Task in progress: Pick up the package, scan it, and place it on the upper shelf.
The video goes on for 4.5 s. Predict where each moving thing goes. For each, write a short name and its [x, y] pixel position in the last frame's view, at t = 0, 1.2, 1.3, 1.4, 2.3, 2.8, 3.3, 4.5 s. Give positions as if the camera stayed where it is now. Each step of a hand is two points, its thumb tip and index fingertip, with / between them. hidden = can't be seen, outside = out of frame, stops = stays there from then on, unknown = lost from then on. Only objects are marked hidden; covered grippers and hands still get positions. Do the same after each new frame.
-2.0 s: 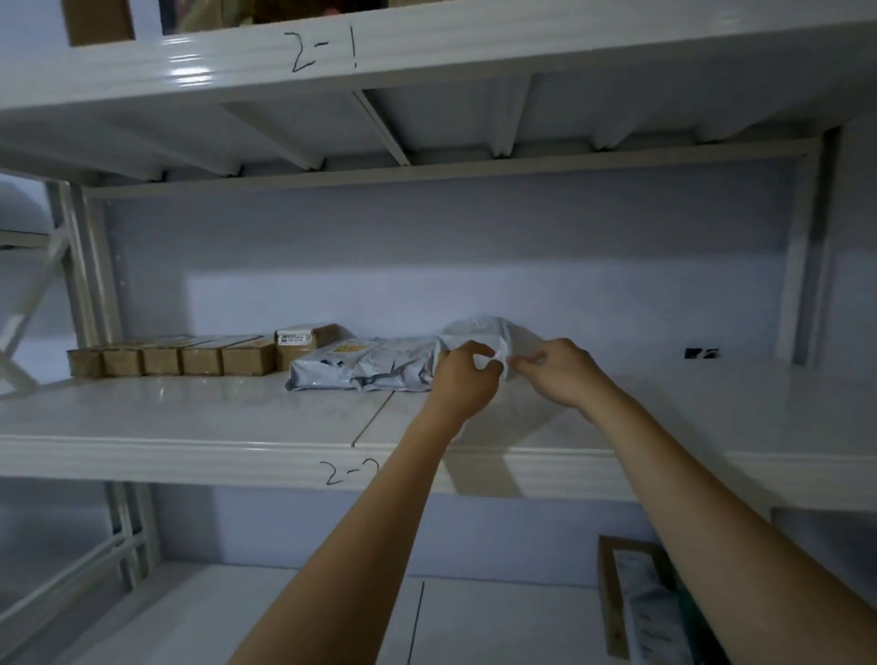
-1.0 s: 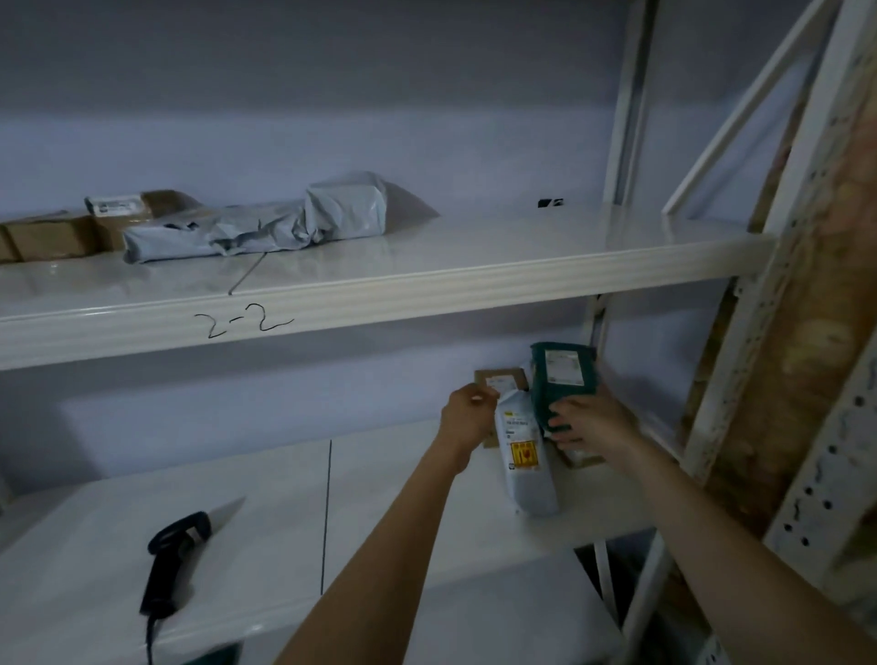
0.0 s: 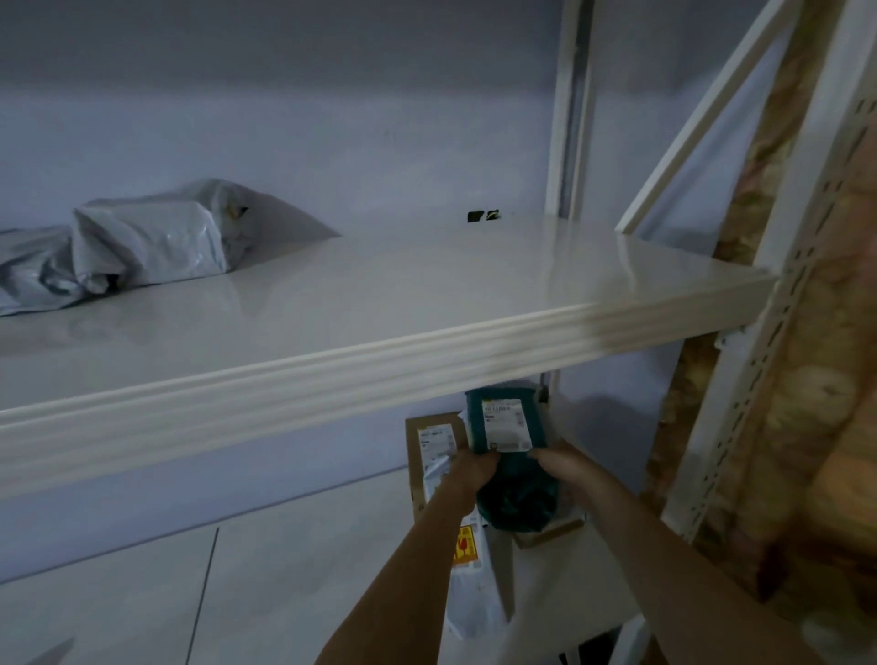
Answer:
green plastic mailer package: [510, 457] outside outside outside outside outside outside outside
left hand: [498, 455]/[490, 447] [226, 604]/[235, 595] [140, 664]/[154, 656] outside outside outside outside outside
right hand: [522, 454]/[522, 456] [245, 602]/[257, 574] [163, 661]/[188, 620] outside outside/[17, 657] [38, 654]/[59, 655] outside outside/[49, 663]

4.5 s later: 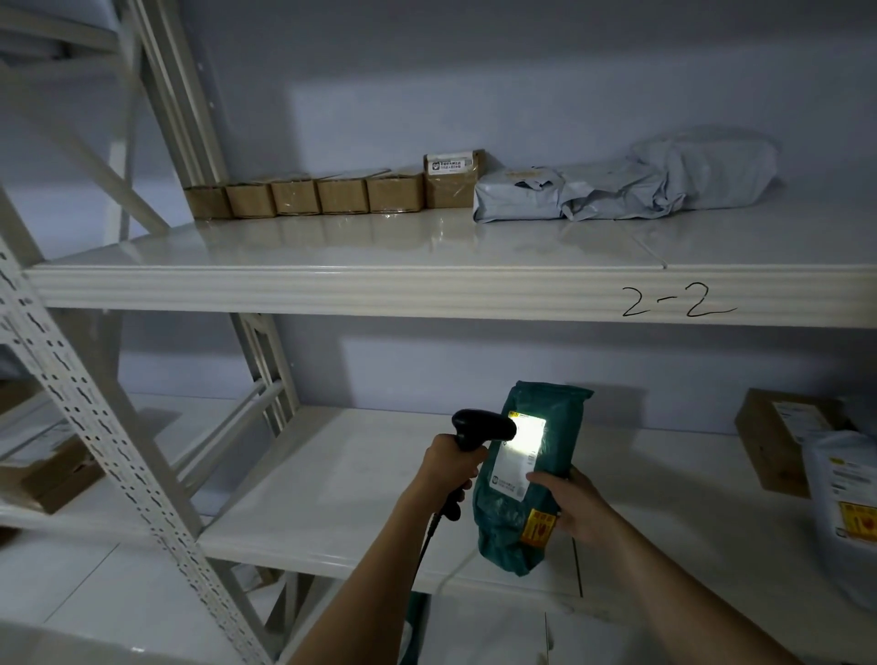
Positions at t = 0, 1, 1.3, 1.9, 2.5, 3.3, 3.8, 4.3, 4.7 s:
green plastic mailer package: [529, 474] [526, 476] [531, 485] [549, 502] [564, 470] [668, 509] outside hidden outside
black handheld barcode scanner: [469, 447] [461, 446] [444, 485] [446, 502] stops
left hand: [481, 454]/[480, 461] [473, 455]/[470, 461] [456, 501]/[451, 492] [450, 511]/[441, 512] [538, 440]/[542, 437] [628, 468]/[633, 443] outside unknown
right hand: [523, 477]/[532, 464] [524, 479]/[532, 466] [534, 480]/[538, 471] [556, 473]/[551, 479] [576, 433]/[588, 433] [694, 450]/[669, 447] outside unknown

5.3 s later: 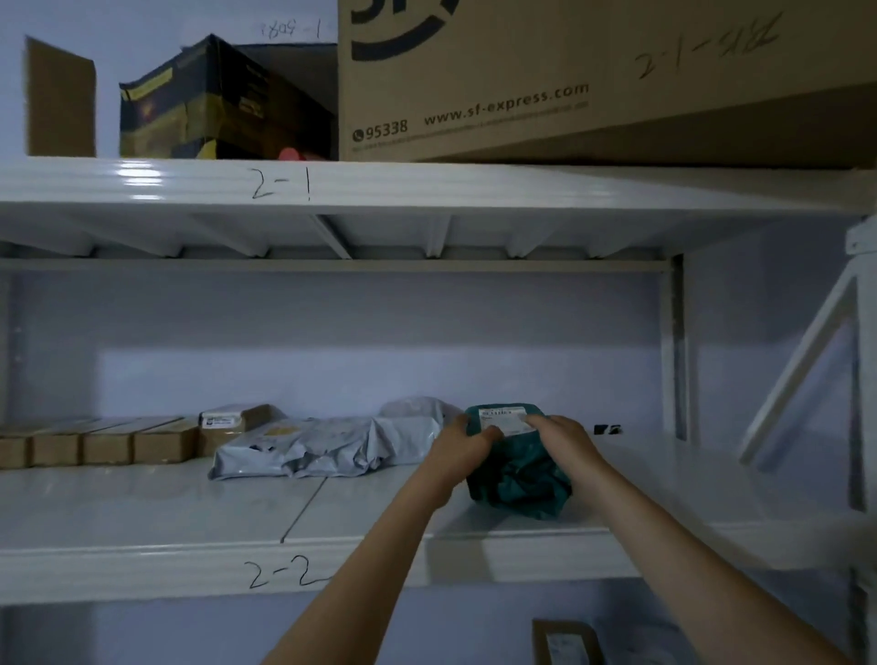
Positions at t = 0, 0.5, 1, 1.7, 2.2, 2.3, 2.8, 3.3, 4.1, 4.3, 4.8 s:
green plastic mailer package: [515, 459] [498, 475] [481, 457] [466, 451] [477, 440] [484, 440] [469, 446] stops
wide flat gray mailer package: [651, 644] [651, 644] [651, 644] [651, 644] [651, 644] [651, 644] [651, 644] [651, 644] outside outside outside
left hand: [496, 429]/[487, 420] [486, 457]/[466, 419] [469, 449]/[451, 396] [452, 444]/[434, 401] [462, 435]/[452, 413] [470, 446]/[461, 426] [571, 601]/[609, 580] outside outside outside outside
right hand: [523, 417]/[521, 427] [499, 469]/[496, 445] [487, 449]/[487, 435] [465, 440]/[482, 413] [482, 440]/[492, 421] [494, 449]/[507, 431] [651, 571]/[639, 569] outside outside outside outside

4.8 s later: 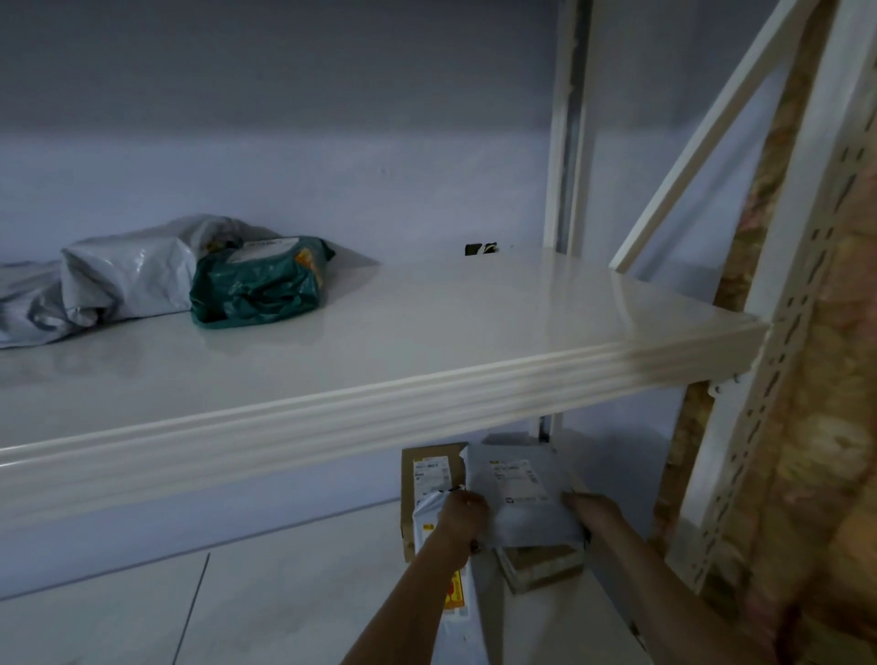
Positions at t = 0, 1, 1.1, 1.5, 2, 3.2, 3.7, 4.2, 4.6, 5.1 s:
wide flat gray mailer package: [521, 494] [338, 588] [287, 622] outside outside outside outside outside outside outside
left hand: [488, 506]/[487, 500] [295, 574]/[305, 567] [230, 612]/[247, 596] outside outside outside outside outside outside outside
right hand: [562, 502]/[574, 511] [368, 566]/[356, 568] [301, 598]/[287, 603] outside outside outside outside outside outside outside/[38, 664]

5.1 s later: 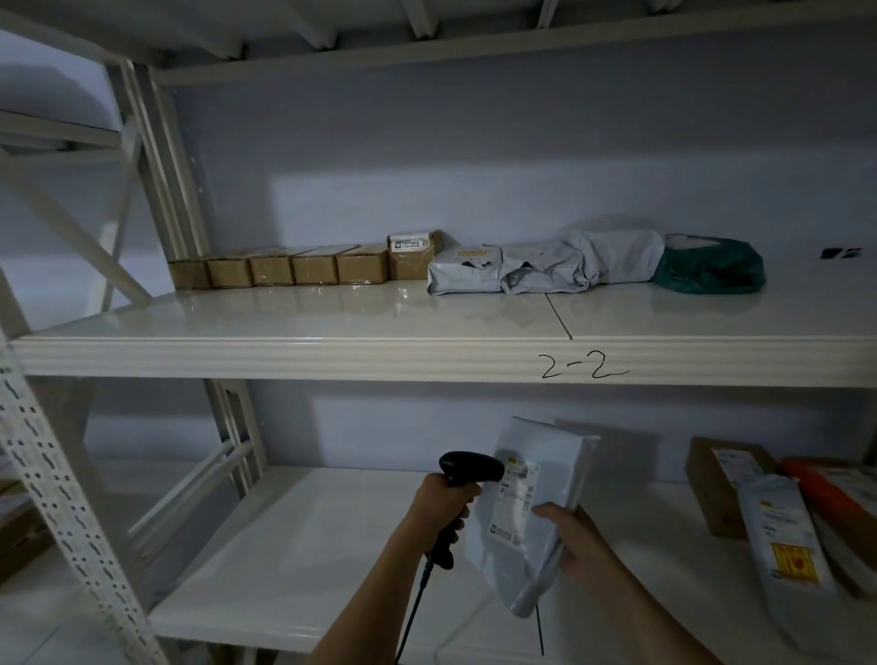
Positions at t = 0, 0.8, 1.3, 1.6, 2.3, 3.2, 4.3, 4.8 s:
black handheld barcode scanner: [458, 491] [410, 536] [406, 558] [401, 561] [402, 552] stops
wide flat gray mailer package: [529, 513] [525, 524] [519, 530] [517, 532] [566, 539] outside outside [848, 272]
left hand: [476, 490]/[470, 501] [421, 540]/[416, 557] [406, 566]/[390, 567] [401, 564]/[402, 578] [518, 519]/[512, 511] outside outside/[858, 254] [855, 271]/[788, 219]
right hand: [531, 511]/[531, 496] [537, 513]/[530, 511] [535, 513]/[527, 516] [533, 512]/[526, 513] [609, 514]/[587, 524] outside outside outside

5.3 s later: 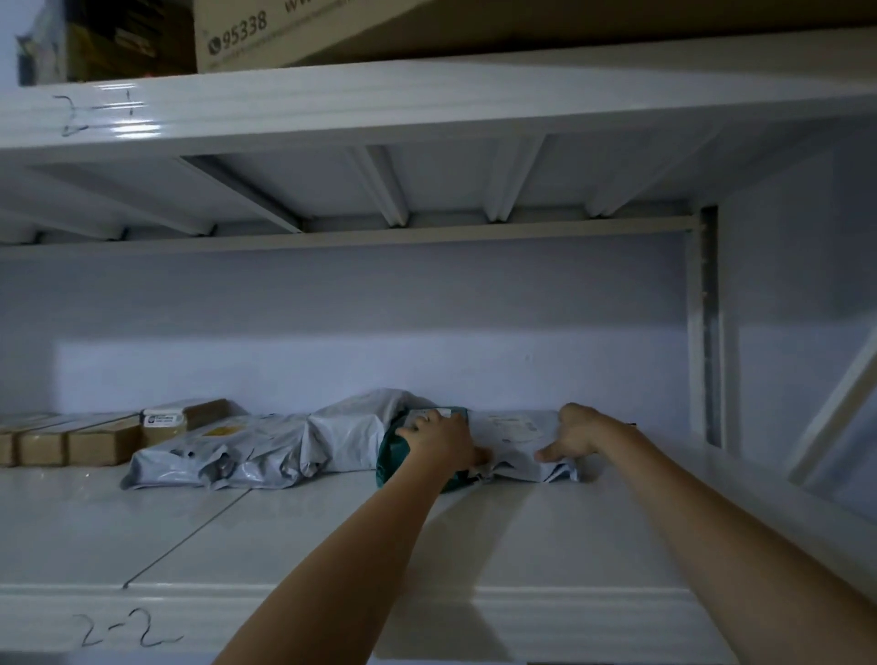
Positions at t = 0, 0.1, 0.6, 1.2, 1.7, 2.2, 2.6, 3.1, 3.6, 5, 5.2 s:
left hand: [493, 457]/[453, 419] [495, 455]/[458, 424] [488, 448]/[467, 418] [561, 522]/[576, 511] outside outside outside outside outside outside outside
right hand: [531, 456]/[558, 432] [529, 453]/[554, 431] [537, 452]/[554, 430] [617, 533]/[607, 500] outside outside outside outside outside outside outside

